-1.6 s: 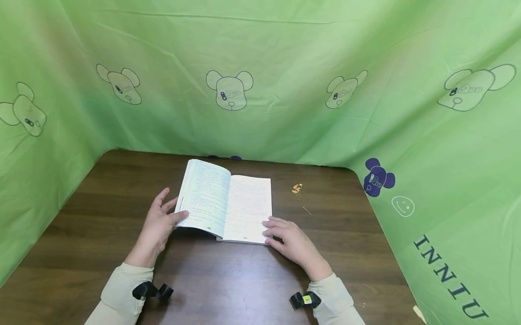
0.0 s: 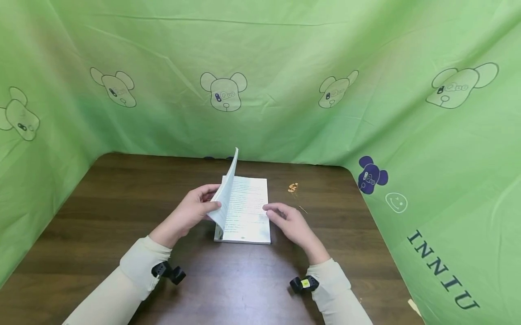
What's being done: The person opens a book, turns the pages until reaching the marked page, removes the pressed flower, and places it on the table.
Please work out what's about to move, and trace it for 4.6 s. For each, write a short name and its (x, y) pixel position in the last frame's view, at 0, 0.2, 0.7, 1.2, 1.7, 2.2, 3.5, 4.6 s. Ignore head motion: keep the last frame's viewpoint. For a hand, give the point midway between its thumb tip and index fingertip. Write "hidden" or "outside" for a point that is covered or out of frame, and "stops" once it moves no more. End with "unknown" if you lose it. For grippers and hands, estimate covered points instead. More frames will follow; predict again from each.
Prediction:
left hand: (235, 195) (239, 196) (250, 198) (265, 206) (275, 212) (276, 226) (253, 223) (252, 226)
right hand: (278, 210) (283, 199) (290, 184) (283, 180) (280, 181) (277, 189) (280, 194) (272, 212)

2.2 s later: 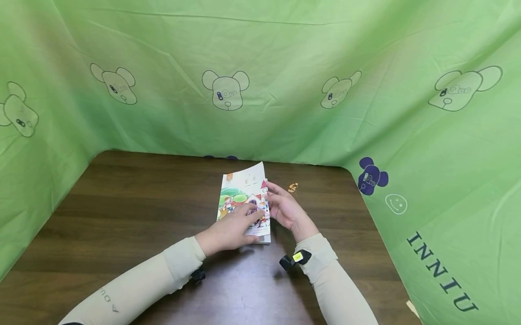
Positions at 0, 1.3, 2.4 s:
left hand: (276, 226) (253, 223) (253, 226)
right hand: (277, 188) (281, 194) (272, 212)

